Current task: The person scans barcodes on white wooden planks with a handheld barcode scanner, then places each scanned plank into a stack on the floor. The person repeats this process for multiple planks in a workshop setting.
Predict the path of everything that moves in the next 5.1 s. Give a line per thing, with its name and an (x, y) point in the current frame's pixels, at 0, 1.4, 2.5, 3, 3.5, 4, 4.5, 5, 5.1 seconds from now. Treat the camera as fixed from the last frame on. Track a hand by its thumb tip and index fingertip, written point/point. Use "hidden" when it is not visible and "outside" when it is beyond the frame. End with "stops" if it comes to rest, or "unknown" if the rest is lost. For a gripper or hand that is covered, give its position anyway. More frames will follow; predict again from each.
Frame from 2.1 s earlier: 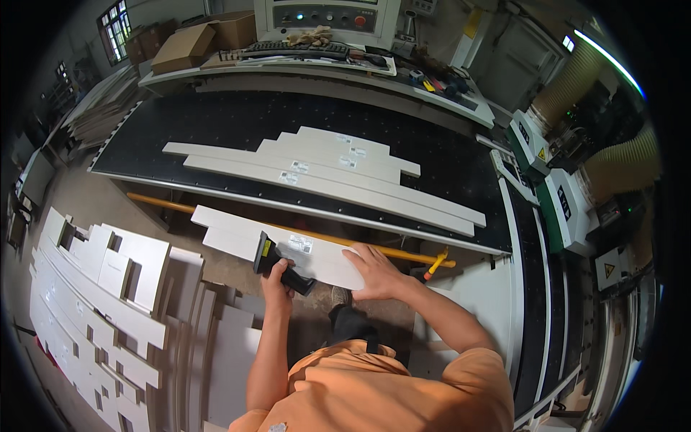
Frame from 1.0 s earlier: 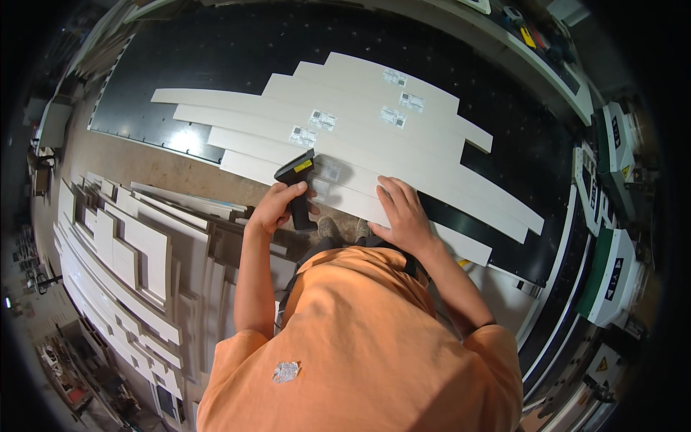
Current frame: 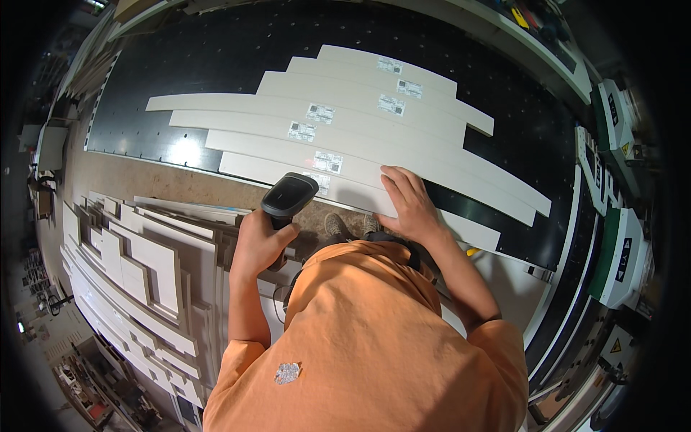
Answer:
black handheld barcode scanner: (288, 199) (285, 222) (314, 135) (172, 332) (201, 327) (223, 334) (244, 303) (257, 294) (258, 292)
long white plank: hidden hidden hidden (111, 318) (145, 313) (181, 270) (238, 264) (260, 256) (262, 257)
left hand: (293, 226)/(284, 225) (290, 247)/(284, 243) (329, 148)/(330, 154) (189, 332)/(188, 337) (215, 332)/(210, 320) (240, 345)/(234, 341) (258, 327)/(252, 322) (270, 318)/(264, 314) (272, 315)/(266, 311)
right hand: (383, 215)/(387, 179) (383, 212)/(387, 176) (394, 173)/(394, 140) (322, 238)/(315, 214) (186, 288)/(196, 301) (258, 254)/(235, 228) (343, 253)/(322, 226) (362, 252)/(346, 221) (363, 253)/(347, 223)

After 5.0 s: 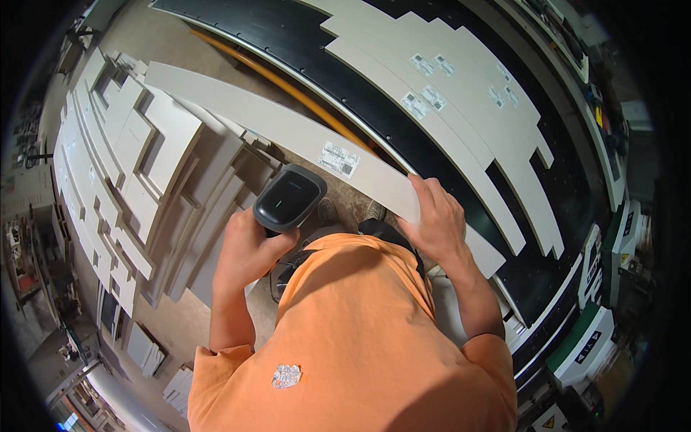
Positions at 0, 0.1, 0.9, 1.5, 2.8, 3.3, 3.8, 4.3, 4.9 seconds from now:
black handheld barcode scanner: (288, 200) (291, 198) (300, 153) (367, 112) (339, 118) (355, 118) (350, 122) (362, 122) (347, 124)
long white plank: (329, 156) (330, 158) (355, 185) (408, 154) (345, 173) (366, 168) (372, 159) (376, 158) (353, 162)
long white plank with drilled holes: hidden hidden hidden (554, 78) (554, 78) (558, 106) (502, 139) (394, 155) (376, 158)
short white plank: (503, 73) (503, 73) (503, 73) (503, 73) (503, 73) (503, 73) (503, 73) (505, 77) (570, 172)
left hand: (291, 234)/(282, 228) (294, 231)/(286, 225) (315, 162)/(315, 155) (374, 124)/(371, 126) (346, 128)/(346, 134) (363, 129)/(362, 135) (359, 130)/(358, 135) (378, 134)/(371, 132) (360, 133)/(358, 132)
right hand: (406, 215)/(414, 175) (406, 216)/(413, 177) (410, 239)/(425, 203) (464, 227)/(475, 215) (557, 159)/(563, 155) (550, 116)/(551, 104) (491, 174)/(493, 152) (473, 95)/(484, 74) (558, 170)/(570, 167)

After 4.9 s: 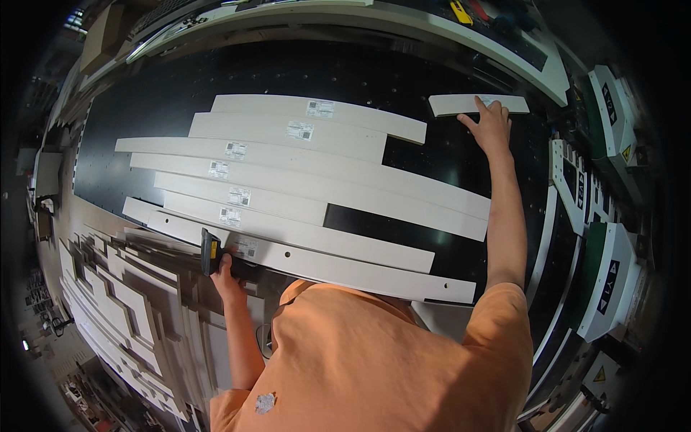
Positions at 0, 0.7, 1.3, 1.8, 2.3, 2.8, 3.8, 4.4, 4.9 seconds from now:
black handheld barcode scanner: (212, 254) (197, 253) (193, 252) (208, 250) (194, 310) outside outside outside outside
long white plank: (254, 258) (237, 256) (235, 258) (251, 257) (235, 301) outside outside outside outside
long white plank with drilled holes: (261, 251) (242, 250) (238, 253) (260, 251) (238, 297) outside outside outside outside
short white plank: (479, 104) (533, 118) (538, 111) (536, 104) hidden hidden hidden hidden hidden
left hand: (223, 254)/(226, 250) (208, 254)/(214, 250) (204, 256)/(214, 250) (220, 254)/(221, 250) (214, 313)/(201, 300) outside outside outside outside
right hand: (460, 116)/(476, 99) (494, 102)/(521, 114) (512, 101)/(531, 108) (522, 112)/(523, 115) (477, 137)/(476, 118) (315, 402)/(293, 393) outside outside outside

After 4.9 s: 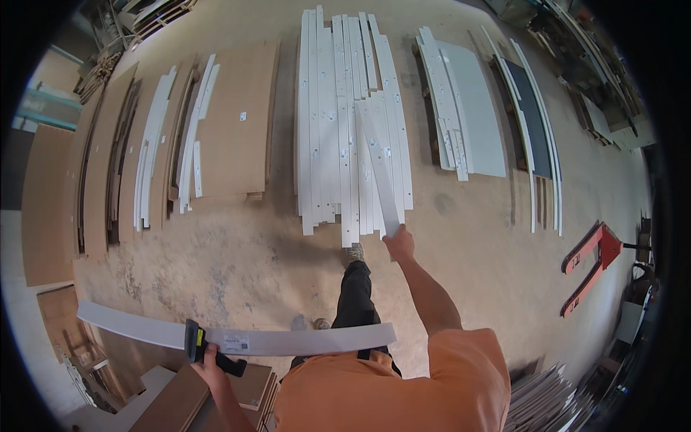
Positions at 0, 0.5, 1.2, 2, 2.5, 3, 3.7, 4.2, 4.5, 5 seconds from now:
black handheld barcode scanner: (197, 342) (181, 321) (107, 305) (87, 325) (68, 291) (88, 337) (81, 336) (91, 339) (103, 341) (122, 361)
long white plank: (232, 342) (213, 313) (139, 292) (94, 306) (76, 278) (68, 247) (62, 229) (62, 229) hidden hidden
long white plank with drilled holes: (379, 173) (347, 150) (347, 121) stops
left hand: (208, 346)/(201, 341) (196, 322)/(191, 319) (112, 307)/(112, 298) (87, 321)/(91, 319) (68, 290)/(71, 289) (87, 335)/(89, 334) (79, 332)/(83, 333) (88, 335)/(92, 336) (97, 335)/(101, 334) (118, 362)/(122, 359)
right hand: (386, 238)/(399, 231) (340, 174)/(345, 171) (200, 281)/(195, 253) (101, 244)/(108, 235) (73, 274)/(78, 271) (66, 263)/(72, 263) (82, 290)/(84, 288) (123, 316)/(124, 316) (118, 301)/(118, 298) (172, 373)/(174, 373)

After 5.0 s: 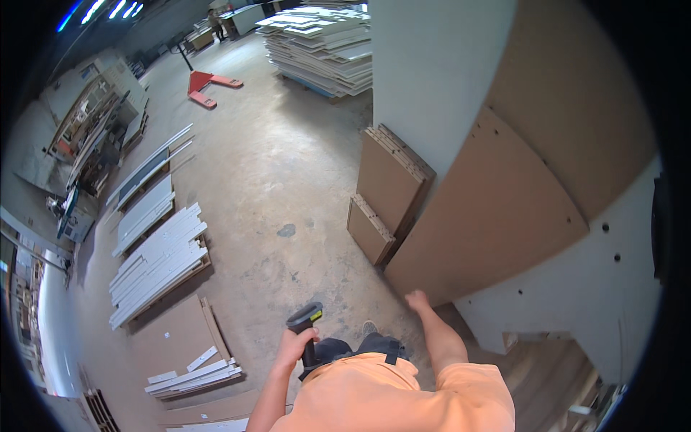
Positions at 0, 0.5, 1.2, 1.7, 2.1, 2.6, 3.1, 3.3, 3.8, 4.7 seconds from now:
black handheld barcode scanner: (306, 319) (290, 188) (297, 90) (325, 50) (339, 37) (336, 30) (352, 27) (363, 20) (389, 15) (397, 18)
medium white plank: hidden hidden hidden (335, 10) (335, 10) (344, 20) (363, 9) (377, 9) (398, 10) (411, 19)
left hand: (315, 328)/(315, 326) (294, 193)/(297, 195) (301, 91)/(300, 95) (327, 49)/(327, 53) (339, 36)/(340, 40) (341, 28)/(341, 31) (352, 28)/(351, 29) (362, 20)/(362, 20) (387, 16)/(386, 16) (397, 18)/(394, 19)
right hand: (404, 297)/(409, 296) (356, 239)/(363, 242) (347, 145)/(348, 148) (354, 95)/(354, 97) (368, 43)/(372, 42) (338, 19)/(343, 18) (378, 22)/(381, 19) (393, 23)/(396, 18) (414, 25)/(415, 18) (424, 31)/(427, 27)

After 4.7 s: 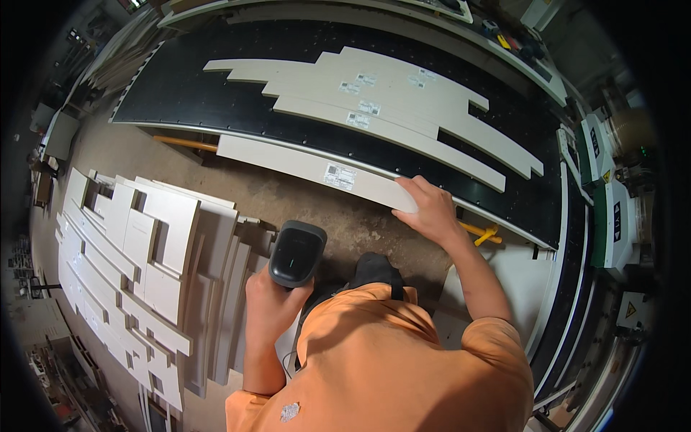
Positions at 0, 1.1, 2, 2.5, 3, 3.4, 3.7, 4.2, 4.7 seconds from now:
black handheld barcode scanner: (297, 254) (219, 291) (221, 328) (222, 291) (231, 266) (238, 253) (236, 248) (288, 217) (332, 184)
medium white plank: (329, 173) (363, 137) stops
long white plank: (95, 241) (95, 241) (109, 232) (205, 226) (243, 207) (254, 196) (258, 194) (312, 155) (336, 145)
left hand: (307, 281)/(296, 277) (237, 297)/(234, 301) (236, 331)/(229, 333) (236, 305)/(225, 301) (241, 289)/(237, 287) (251, 278)/(243, 273) (247, 272)/(242, 270) (297, 236)/(297, 236) (340, 200)/(339, 203)
right hand: (400, 211)/(400, 180) (330, 184)/(324, 158) (149, 237)/(136, 216) (309, 219)/(293, 192) (355, 215)/(342, 186) (365, 207)/(354, 176) (370, 205)/(358, 176) (386, 194)/(389, 166) (391, 185)/(396, 162)

